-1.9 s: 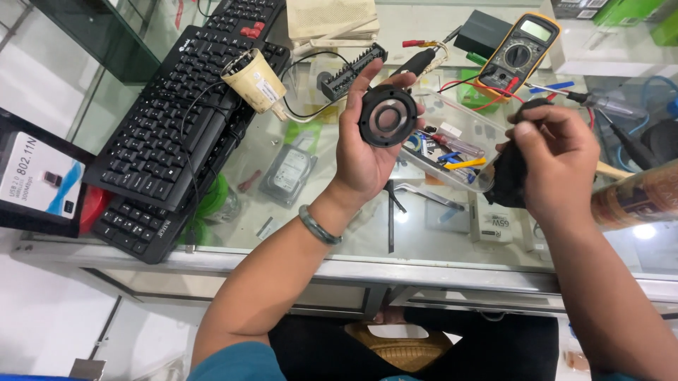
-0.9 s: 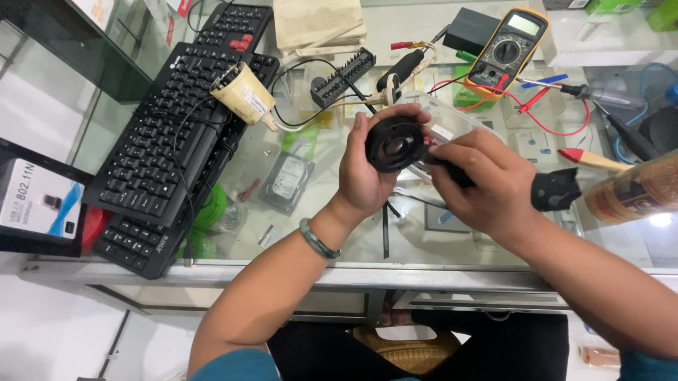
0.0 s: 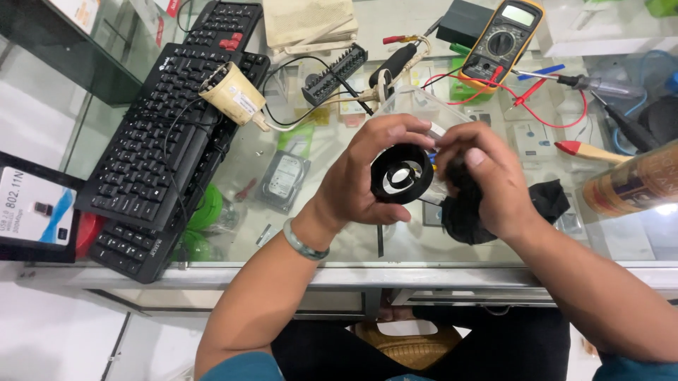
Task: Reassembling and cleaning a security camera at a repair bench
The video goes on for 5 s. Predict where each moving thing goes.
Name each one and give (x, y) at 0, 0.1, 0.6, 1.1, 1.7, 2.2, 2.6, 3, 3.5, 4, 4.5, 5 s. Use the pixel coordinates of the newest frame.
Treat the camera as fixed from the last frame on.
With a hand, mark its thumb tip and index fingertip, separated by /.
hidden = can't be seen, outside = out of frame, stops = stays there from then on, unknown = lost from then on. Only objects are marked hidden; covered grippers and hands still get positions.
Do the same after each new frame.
black round lens cover: (402, 174) (405, 179) (420, 167) (433, 143) (436, 130) (434, 142) (433, 144) (433, 154) (410, 138) (416, 148) (416, 153) (414, 156)
black cleaning cloth: (471, 212) (469, 217) (476, 221) (482, 215) (481, 213) (481, 211) (483, 212) (482, 211) (478, 201) (466, 202) (536, 202) (538, 201)
left hand: (413, 228)/(403, 124) (425, 233)/(415, 134) (418, 220)/(408, 114) (410, 139)/(414, 113) (411, 137)/(416, 107) (425, 154)/(449, 151) (430, 164)/(447, 155) (441, 186)/(456, 146) (390, 119)/(419, 102) (394, 124)/(427, 112) (391, 128)/(429, 123) (388, 129)/(431, 126)
right hand: (471, 157)/(444, 147) (462, 163)/(429, 153) (454, 163)/(434, 141) (464, 142)/(450, 125) (467, 134)/(455, 119) (466, 138)/(454, 127) (471, 143)/(455, 122) (465, 146)/(449, 129) (484, 147)/(480, 132) (454, 151)/(458, 150) (437, 172)/(416, 158) (437, 174)/(413, 162)

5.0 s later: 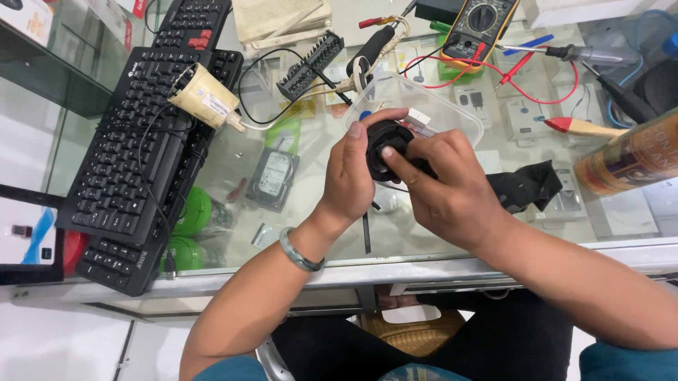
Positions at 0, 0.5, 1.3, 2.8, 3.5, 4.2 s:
black round lens cover: (388, 149) (384, 147) (383, 144) (377, 146) (371, 140) (379, 149)
left hand: (355, 123)/(404, 115) (354, 118)/(400, 112) (351, 114)/(399, 110) (343, 115)/(395, 108) (338, 112)/(389, 108) (348, 119)/(397, 115)
right hand: (413, 166)/(386, 155) (411, 166)/(387, 155) (425, 143)/(392, 136) (419, 143)/(383, 139) (403, 161)/(374, 163) (402, 162)/(376, 158)

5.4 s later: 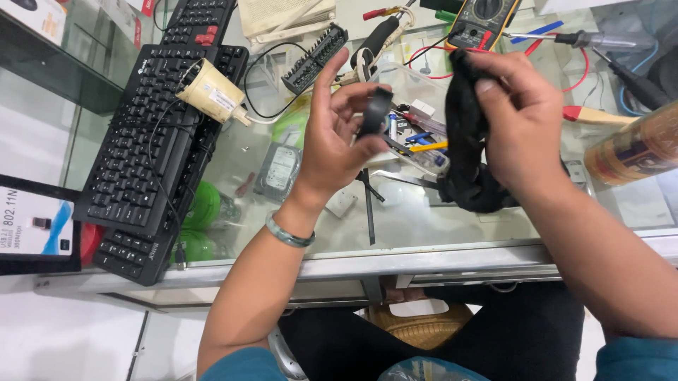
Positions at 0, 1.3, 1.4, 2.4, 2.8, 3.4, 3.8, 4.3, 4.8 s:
black round lens cover: (375, 114) (392, 127) (395, 130) (390, 133) (399, 134) (397, 126) (392, 122) (395, 126) (397, 129)
black cleaning cloth: (466, 148) (525, 181) (529, 182) (541, 179) (541, 177) (472, 156) (465, 167) (455, 186) (439, 188)
left hand: (383, 145)/(347, 55) (406, 143)/(378, 78) (407, 147)/(385, 82) (403, 144)/(362, 78) (407, 153)/(377, 84) (410, 145)/(351, 74) (408, 136)/(347, 75) (411, 140)/(360, 84) (411, 140)/(375, 91)
right hand: (482, 85)/(471, 63) (415, 148)/(390, 126) (415, 147)/(387, 134) (426, 136)/(395, 131) (423, 144)/(396, 140) (487, 98)/(482, 82) (463, 104)/(480, 102) (436, 127)/(429, 118) (419, 133)/(428, 131)

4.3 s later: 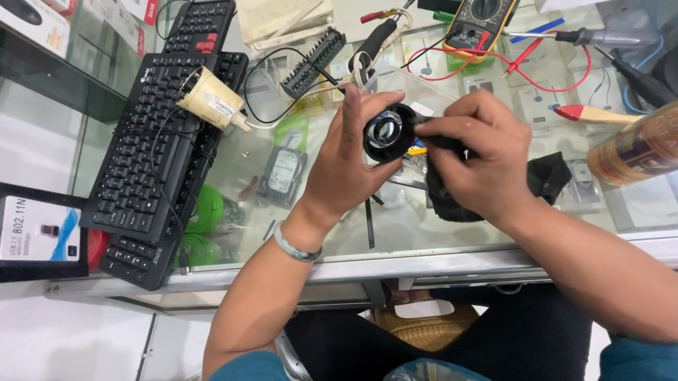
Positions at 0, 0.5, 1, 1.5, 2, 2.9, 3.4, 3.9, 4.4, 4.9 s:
black round lens cover: (388, 132) (390, 135) (393, 136) (392, 134) (403, 130) (397, 137) (396, 141) (400, 149) (393, 137) (392, 137)
black cleaning cloth: (450, 190) (434, 192) (526, 184) (529, 186) (534, 183) (453, 173) (536, 185) (546, 184) (545, 182) (542, 187)
left hand: (406, 144)/(349, 93) (406, 144)/(364, 99) (414, 148)/(368, 100) (407, 147)/(379, 101) (415, 133)/(382, 96) (414, 150)/(354, 93) (413, 146)/(369, 93) (427, 163)/(365, 93) (409, 146)/(334, 87) (412, 150)/(342, 101)
right hand: (430, 132)/(422, 123) (413, 138)/(421, 136) (405, 151)/(400, 146) (424, 160)/(398, 140) (412, 159)/(431, 130) (436, 111)/(464, 91) (408, 151)/(401, 125) (410, 158)/(393, 155) (431, 148)/(405, 145) (426, 145)/(408, 141)

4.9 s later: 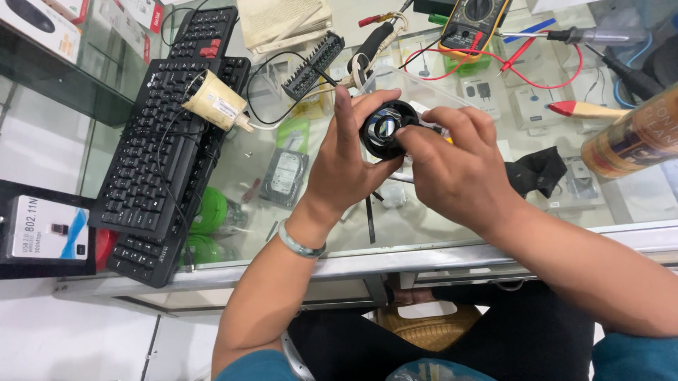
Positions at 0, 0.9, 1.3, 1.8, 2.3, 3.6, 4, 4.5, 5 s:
black round lens cover: (389, 129) (392, 133) (394, 125) (383, 121) (396, 132) (444, 86) (466, 80) (479, 101) (473, 106)
black cleaning cloth: (533, 173) (529, 173) (450, 177) (486, 171) (498, 172) stops
cream security camera body: (215, 101) (215, 101) (215, 101) (215, 101) (215, 101) (204, 76) (300, 81) (393, 127) (400, 131)
left hand: (409, 143)/(340, 94) (412, 136)/(371, 89) (412, 137)/(352, 80) (414, 151)/(316, 64) (420, 186)/(349, 69) (237, 78)/(165, 87) (338, 97)/(265, 68) (419, 150)/(361, 98) (424, 158)/(372, 104)
right hand: (421, 137)/(404, 134) (410, 136)/(399, 113) (448, 115)/(452, 83) (482, 76)/(476, 41) (440, 117)/(419, 110) (470, 95)/(462, 56) (488, 109)/(497, 35) (501, 150)/(530, 37) (491, 154)/(524, 47)

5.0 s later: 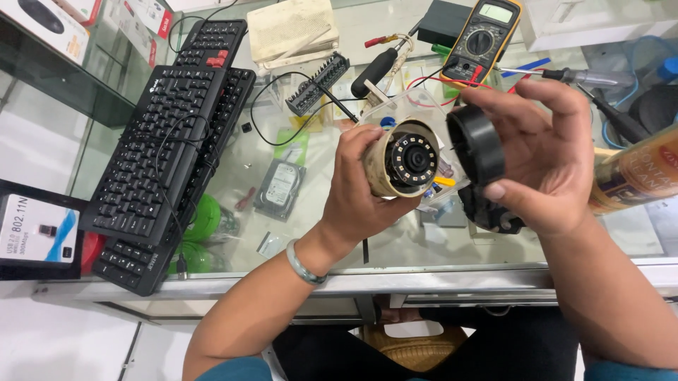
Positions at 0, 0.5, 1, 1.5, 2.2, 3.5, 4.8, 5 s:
black round lens cover: (476, 146) (463, 162) (475, 184) (471, 182) (438, 188) (428, 187) (399, 188) (395, 186)
cream security camera body: (403, 160) (407, 171) (407, 178) (409, 178) (403, 179) (396, 180) (379, 152) (378, 150)
left hand: (424, 188)/(378, 134) (429, 195)/(389, 140) (423, 191)/(388, 147) (422, 188)/(390, 147) (420, 188)/(390, 150) (420, 189)/(393, 151) (364, 154)/(403, 142) (369, 152)/(403, 137)
right hand: (490, 192)/(527, 96) (473, 207)/(535, 130) (491, 222)/(568, 153) (488, 216)/(545, 163) (455, 213)/(505, 182) (431, 215)/(468, 173) (386, 189)/(410, 144) (379, 186)/(410, 141)

